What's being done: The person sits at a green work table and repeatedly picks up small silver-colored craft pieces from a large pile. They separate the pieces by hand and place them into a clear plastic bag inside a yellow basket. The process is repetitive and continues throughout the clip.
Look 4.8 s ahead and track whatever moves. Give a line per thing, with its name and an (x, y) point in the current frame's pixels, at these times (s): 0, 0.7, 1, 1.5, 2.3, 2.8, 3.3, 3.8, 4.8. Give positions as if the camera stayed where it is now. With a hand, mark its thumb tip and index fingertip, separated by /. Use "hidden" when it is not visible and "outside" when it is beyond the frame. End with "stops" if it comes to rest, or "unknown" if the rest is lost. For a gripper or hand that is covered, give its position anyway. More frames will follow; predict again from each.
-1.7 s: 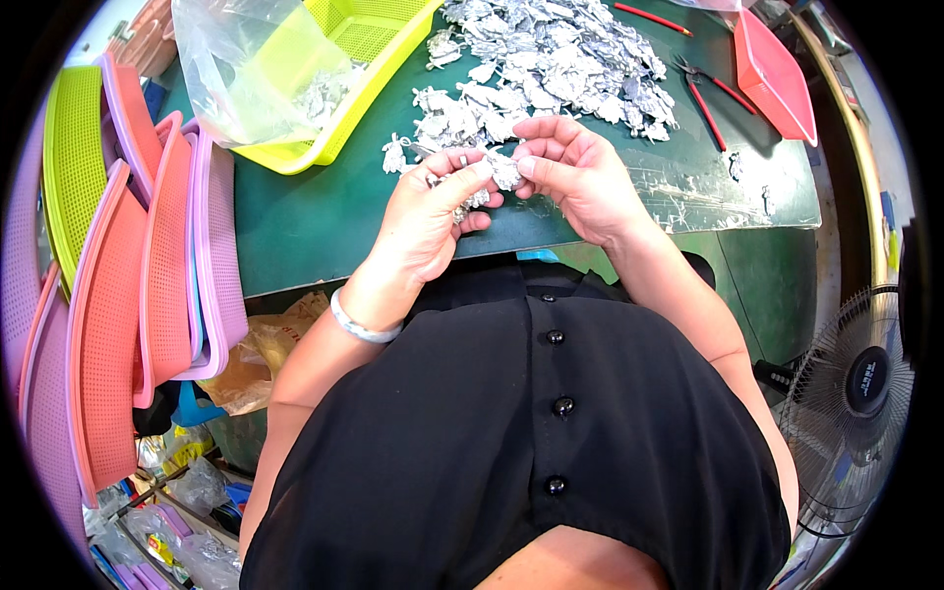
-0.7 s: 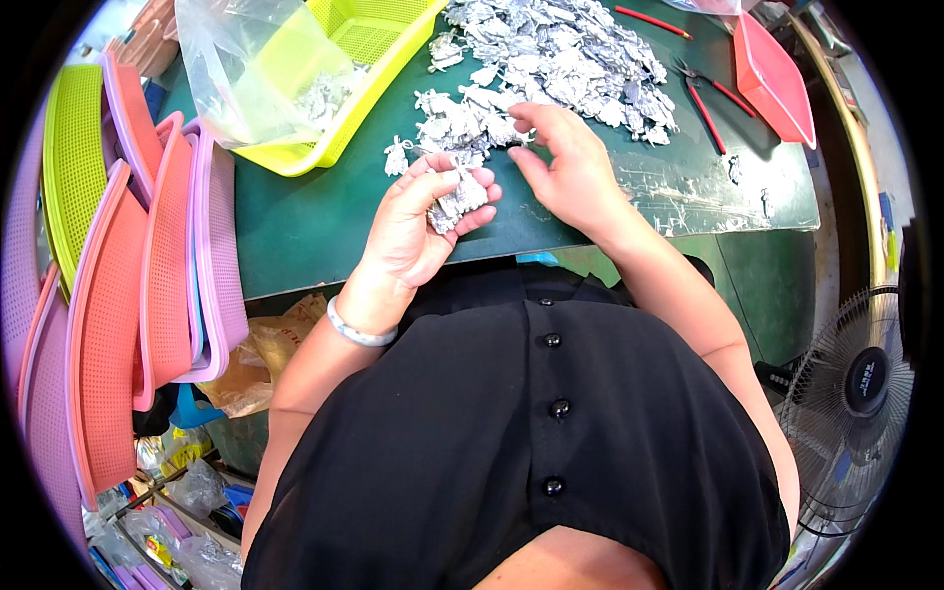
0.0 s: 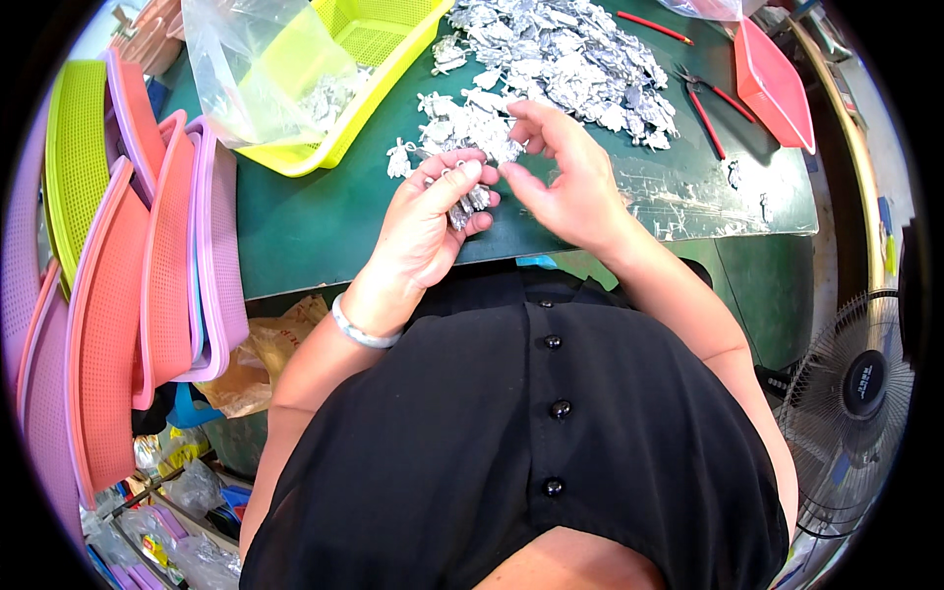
bunch of silver craft pieces: (468, 202) (463, 195) (464, 195) (461, 203) (480, 207) (476, 204) (475, 201) (469, 210) (488, 215)
left hand: (471, 166)/(475, 158) (468, 155)/(467, 157) (466, 163)/(465, 156) (466, 170)/(473, 158) (495, 173)/(500, 176) (489, 166)/(494, 169) (477, 168)/(486, 162) (476, 171)/(487, 166) (492, 161)/(516, 181)
right hand: (512, 169)/(512, 109) (530, 155)/(523, 111) (536, 148)/(530, 106) (554, 144)/(550, 109) (513, 139)/(507, 111) (521, 135)/(510, 100) (529, 139)/(514, 97) (535, 136)/(515, 100) (537, 149)/(510, 106)

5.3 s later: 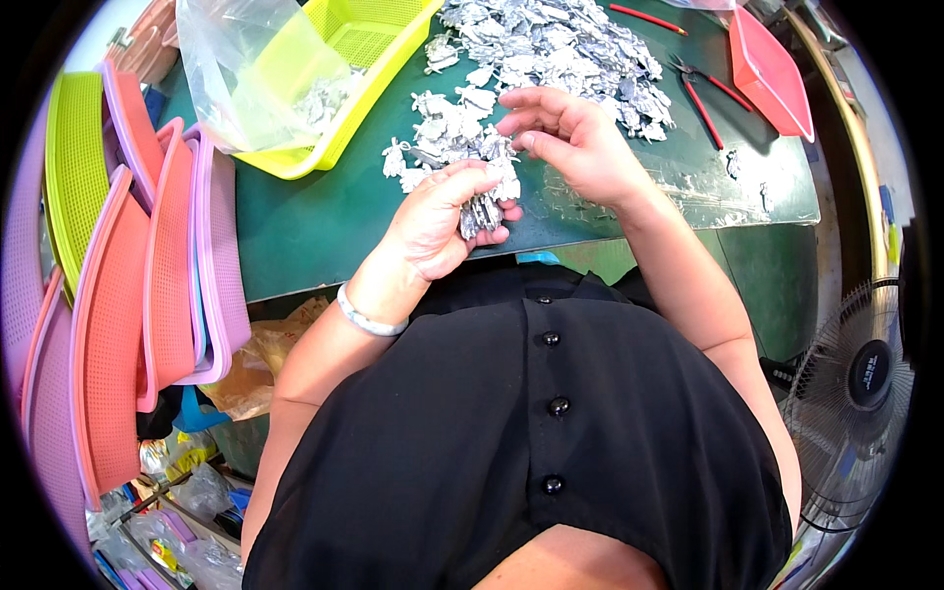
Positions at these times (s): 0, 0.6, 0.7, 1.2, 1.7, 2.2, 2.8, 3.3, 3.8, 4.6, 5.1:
clear plastic bag: (265, 77) (265, 77) (265, 77) (265, 77) (265, 77) (265, 77) (265, 77) (265, 77) (252, 106) (217, 103) (212, 124)
bunch of silver craft pieces: (482, 209) (482, 206) (477, 207) (474, 204) (471, 200) (484, 200) (467, 227) (176, 67) outside (115, 109) (119, 124)
left hand: (495, 169)/(500, 176) (491, 177)/(489, 169) (486, 177)/(484, 167) unknown
right hand: (524, 144)/(502, 103) (524, 154)/(507, 112) (522, 154)/(509, 114) (505, 144)/(495, 99) (529, 127)/(512, 91) (519, 144)/(497, 110) (522, 150)/(512, 124) (520, 134)/(507, 116) (292, 75)/(258, 87) (268, 120)/(239, 136) (291, 130)/(261, 136)

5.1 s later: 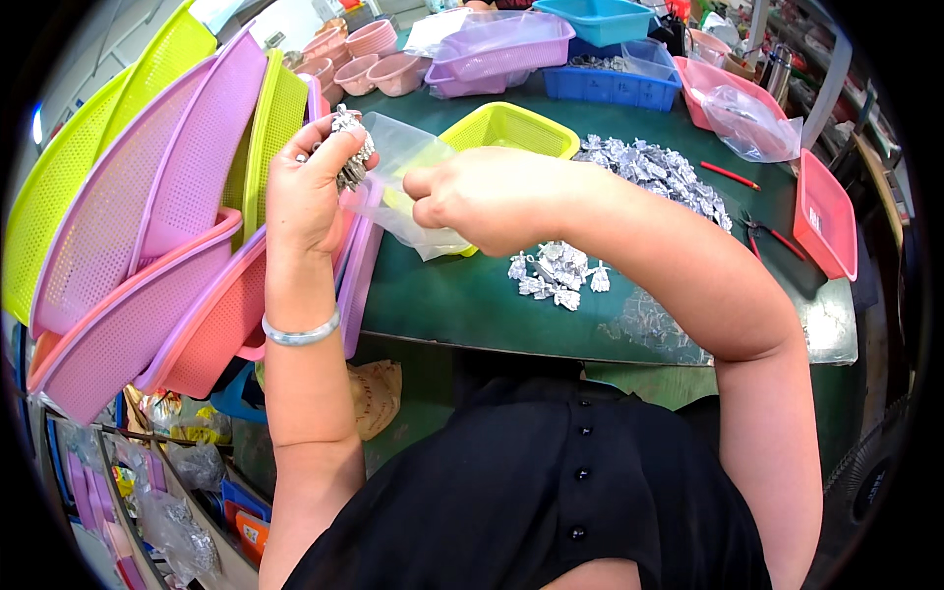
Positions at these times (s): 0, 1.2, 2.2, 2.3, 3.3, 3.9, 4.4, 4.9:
clear plastic bag: (404, 184) (451, 147) stops
bunch of silver craft pieces: hidden hidden (591, 232) (591, 232) (582, 242) (582, 244) (567, 246) (566, 254)
small silver craft piece: (599, 277) (599, 277) (599, 277) (599, 277) (600, 275) (596, 265) (594, 256) (581, 250)
left hand: (361, 131)/(358, 119) (461, 98)/(456, 102) (577, 214)/(588, 217) (578, 216)/(588, 219) (573, 224)/(586, 226) (574, 224)/(587, 227) (571, 219)/(581, 226) (579, 233)/(582, 237)
right hand: (473, 220)/(452, 215) (517, 124)/(488, 108) (606, 238)/(606, 222) (606, 238)/(606, 223) (605, 294)/(611, 248) (601, 287)/(611, 237) (599, 279)/(614, 225) (593, 274)/(606, 219)

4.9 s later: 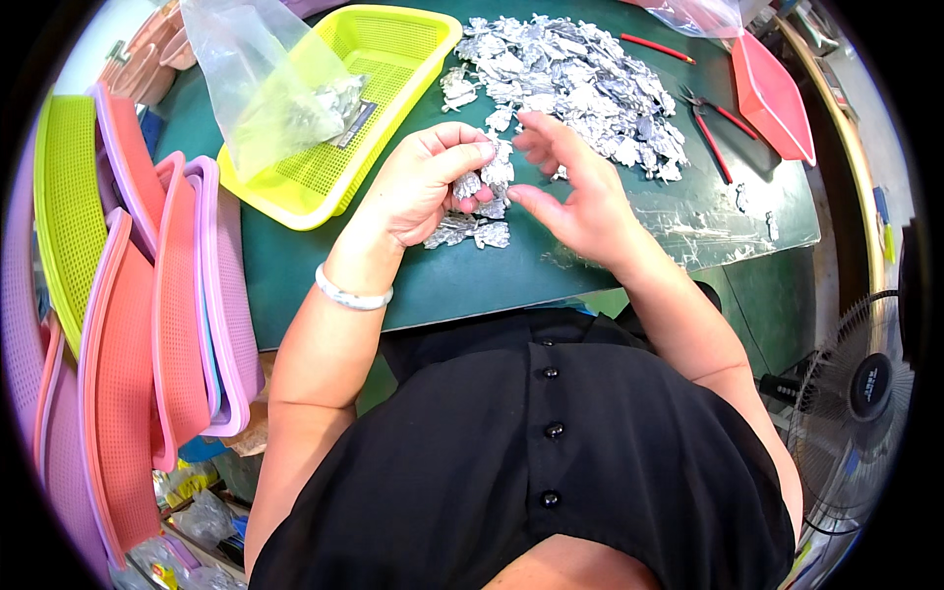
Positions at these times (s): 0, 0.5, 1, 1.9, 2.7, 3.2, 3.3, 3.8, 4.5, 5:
bunch of silver craft pieces: (475, 178) (448, 153) (442, 158) (471, 160) (464, 176) (469, 166) (469, 167) (456, 157) (445, 166) (466, 188)
left hand: (487, 145)/(492, 149) (447, 121)/(461, 127) (445, 124)/(459, 111) (475, 142)/(485, 119) (470, 143)/(476, 136) (468, 129)/(478, 127) (468, 131)/(477, 128) (453, 123)/(465, 120) (448, 122)/(457, 119) (498, 169)/(498, 171)
right hand: (519, 195)/(524, 120) (518, 201)/(505, 151) (493, 166)/(490, 122) (503, 192)/(499, 135) (543, 144)/(540, 103) (510, 169)/(512, 116) (515, 166)/(515, 115) (499, 201)/(490, 147) (497, 196)/(485, 145) (523, 155)/(505, 114)

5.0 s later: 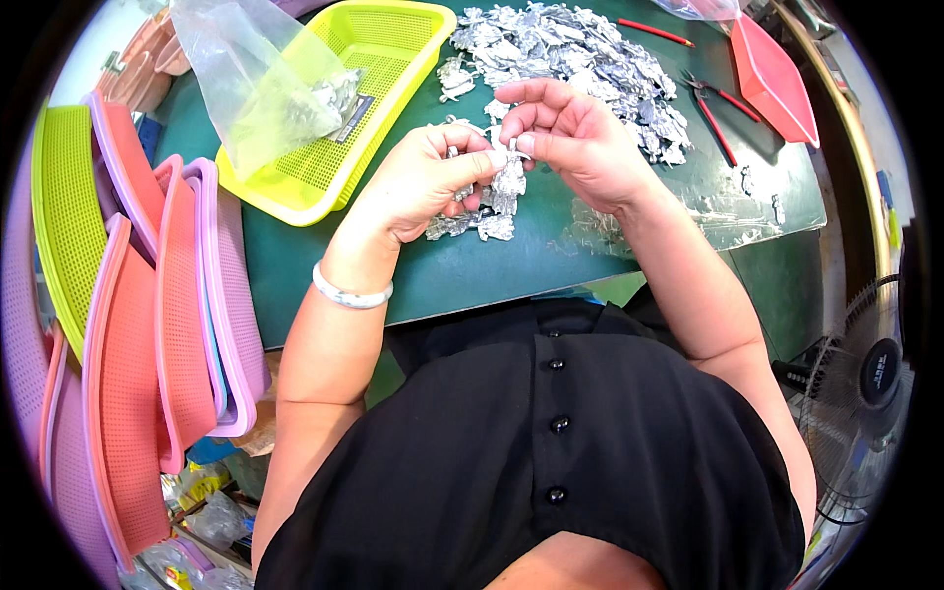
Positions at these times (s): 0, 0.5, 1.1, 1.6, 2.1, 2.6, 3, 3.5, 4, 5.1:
bunch of silver craft pieces: (466, 177) (469, 173) (460, 168) (482, 190) (483, 188) (470, 166) (470, 166) (451, 161) (467, 186) (467, 168)
left hand: (498, 157)/(498, 160) (491, 143)/(490, 150) (470, 128)/(479, 123) (507, 154)/(504, 159) (501, 153)/(500, 154) (480, 127)/(475, 128) (478, 127)/(474, 128) (459, 120)/(463, 107) (492, 148)/(502, 134) (473, 121)/(491, 128)
right hand: (523, 142)/(502, 101) (523, 186)/(499, 150) (543, 165)/(515, 123) (532, 154)/(504, 110) (522, 144)/(501, 106) (514, 152)/(499, 115) (513, 152)/(499, 115) (528, 185)/(509, 136) (563, 161)/(533, 122) (519, 232)/(512, 184)

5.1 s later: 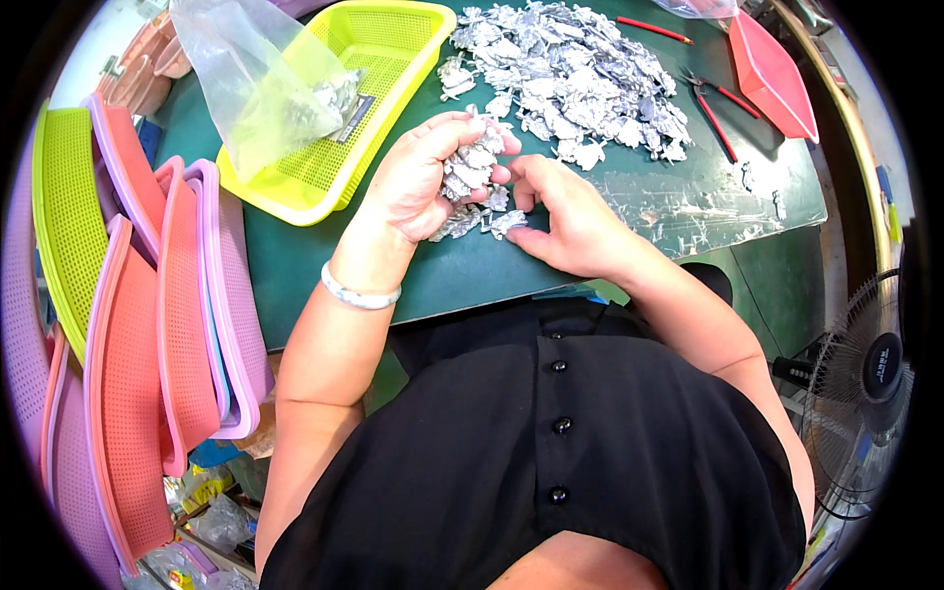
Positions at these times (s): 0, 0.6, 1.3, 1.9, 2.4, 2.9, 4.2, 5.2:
bunch of silver craft pieces: (469, 167) (471, 186) (482, 177) (479, 182) (487, 180) (499, 181) (161, 54) hidden
left hand: (475, 119)/(492, 127) (495, 137)/(502, 138) (490, 133)/(494, 137) (497, 133)/(498, 138) (499, 138)/(497, 140) (497, 140)/(495, 142) (206, 34)/(211, 27) outside
right hand: (521, 230)/(514, 182) (558, 150)/(558, 125) (542, 210)/(527, 158) (537, 176)/(549, 113) (536, 189)/(534, 119) (548, 190)/(541, 133) (551, 156)/(544, 141) (511, 179)/(469, 142)

